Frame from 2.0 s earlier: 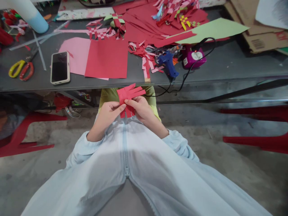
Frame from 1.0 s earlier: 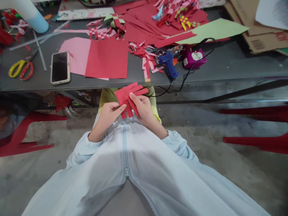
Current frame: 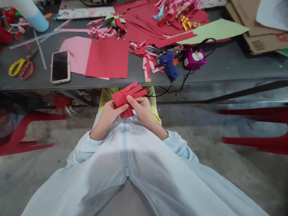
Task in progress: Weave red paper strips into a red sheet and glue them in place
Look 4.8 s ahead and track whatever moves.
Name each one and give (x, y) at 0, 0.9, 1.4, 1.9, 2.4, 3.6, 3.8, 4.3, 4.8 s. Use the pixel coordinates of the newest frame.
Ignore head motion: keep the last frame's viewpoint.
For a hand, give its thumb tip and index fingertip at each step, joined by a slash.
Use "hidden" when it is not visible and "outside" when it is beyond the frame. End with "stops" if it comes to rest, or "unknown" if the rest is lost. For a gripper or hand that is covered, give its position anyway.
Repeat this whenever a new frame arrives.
woven red paper strips: (125, 99) (129, 102) (130, 103) (132, 94) (129, 100) (129, 102) (129, 102) (128, 100) (128, 99)
left hand: (131, 106)/(127, 102) (122, 108)/(121, 110) (120, 109)/(121, 110) (126, 106)/(122, 101) (130, 104)/(129, 107) (129, 101)/(131, 108) (129, 101)/(131, 108) (123, 98)/(128, 104) (126, 99)/(128, 104)
right hand: (127, 96)/(129, 109) (134, 106)/(130, 105) (138, 105)/(132, 107) (132, 97)/(136, 103) (131, 96)/(135, 101) (127, 98)/(123, 99) (127, 99)/(123, 99) (140, 89)/(136, 94) (133, 96)/(136, 101)

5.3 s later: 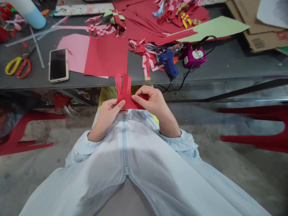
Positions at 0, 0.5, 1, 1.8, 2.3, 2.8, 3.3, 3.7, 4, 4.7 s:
woven red paper strips: (127, 98) (127, 99) (126, 97) (128, 98) (128, 99) (127, 99) (121, 88) (113, 74) (112, 67) (112, 71)
left hand: (128, 100)/(128, 105) (129, 102)/(129, 105) (126, 100)/(128, 104) (127, 102)/(129, 105) (128, 102)/(130, 104) (128, 102)/(130, 105) (123, 91)/(124, 95) (115, 74)/(116, 81) (106, 70)/(111, 78) (110, 83)/(112, 77)
right hand: (132, 96)/(135, 100) (130, 96)/(131, 100) (136, 91)/(133, 95) (137, 94)/(140, 100) (131, 97)/(131, 99) (130, 97)/(131, 100) (123, 89)/(125, 92) (115, 75)/(117, 78) (114, 69)/(117, 71) (115, 69)/(118, 73)

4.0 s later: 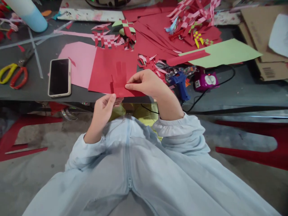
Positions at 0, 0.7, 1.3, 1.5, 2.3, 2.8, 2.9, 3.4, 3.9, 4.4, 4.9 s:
left hand: (117, 93)/(120, 98) (117, 101)/(120, 94) (120, 103)/(120, 92) (119, 103)/(120, 92) (119, 103)/(122, 92) (119, 103)/(120, 95) (119, 102)/(120, 95) (118, 103)/(120, 94) (120, 101)/(120, 94) (119, 96)/(122, 92) (120, 93)/(119, 93)
right hand: (124, 88)/(126, 90) (123, 85)/(126, 89) (129, 87)/(126, 86) (129, 87)/(127, 86) (133, 88)/(132, 85) (118, 87)/(118, 81) (117, 86)/(117, 80) (130, 79)/(126, 70) (133, 97)/(130, 94) (174, 84)/(179, 83) (174, 83)/(184, 79)

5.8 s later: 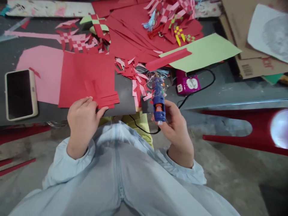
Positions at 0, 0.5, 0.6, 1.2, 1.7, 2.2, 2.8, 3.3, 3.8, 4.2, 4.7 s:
blue hot glue gun: (159, 102) (147, 116) (145, 114) (137, 115) (130, 115) (160, 107) (165, 109) (164, 111) (166, 112) (172, 112) (178, 113)
left hand: (107, 107)/(99, 110) (107, 107)/(103, 108) (107, 107)/(104, 108) (101, 104)/(101, 107) (99, 103)/(99, 106) (104, 106)/(100, 105) (111, 114)/(107, 99) (94, 103)/(96, 94) (124, 106)/(126, 101) (130, 100)/(129, 104) (112, 124)/(110, 129)
right hand: (154, 117)/(155, 104) (150, 125)/(138, 120) (147, 120)/(139, 121) (140, 124)/(131, 121) (134, 124)/(127, 124) (163, 115)/(152, 128) (166, 117)/(158, 128) (165, 120)/(157, 127) (168, 120)/(160, 132) (174, 120)/(164, 130) (179, 121)/(169, 131)

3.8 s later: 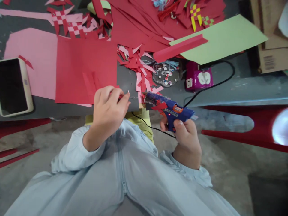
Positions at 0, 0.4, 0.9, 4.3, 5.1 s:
woven red paper strips: (94, 89) (97, 90) (99, 92) (101, 94) (100, 95)
blue hot glue gun: (172, 110) (179, 110) (185, 111) hidden (127, 110)
left hand: (127, 102)/(129, 96) (133, 96)/(131, 100) (113, 122)/(111, 127) (105, 104)/(101, 104) (98, 100)/(98, 102)
right hand: (174, 119)/(164, 130) (182, 120)/(169, 128) (187, 120)/(173, 130) unknown

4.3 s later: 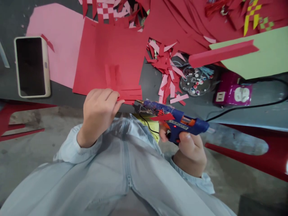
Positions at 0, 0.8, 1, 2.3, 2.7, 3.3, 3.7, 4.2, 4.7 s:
blue hot glue gun: hidden (145, 112) (144, 112) (145, 111) (143, 112) (146, 111) (177, 107) (185, 109) (179, 107)
left hand: (123, 100)/(117, 100) (117, 95)/(114, 96) (115, 94)/(115, 97) (115, 96)/(115, 97) (115, 96)/(115, 98) (115, 95)/(114, 97) (117, 99)/(116, 98) (117, 107)/(120, 100) (117, 107)/(120, 99)

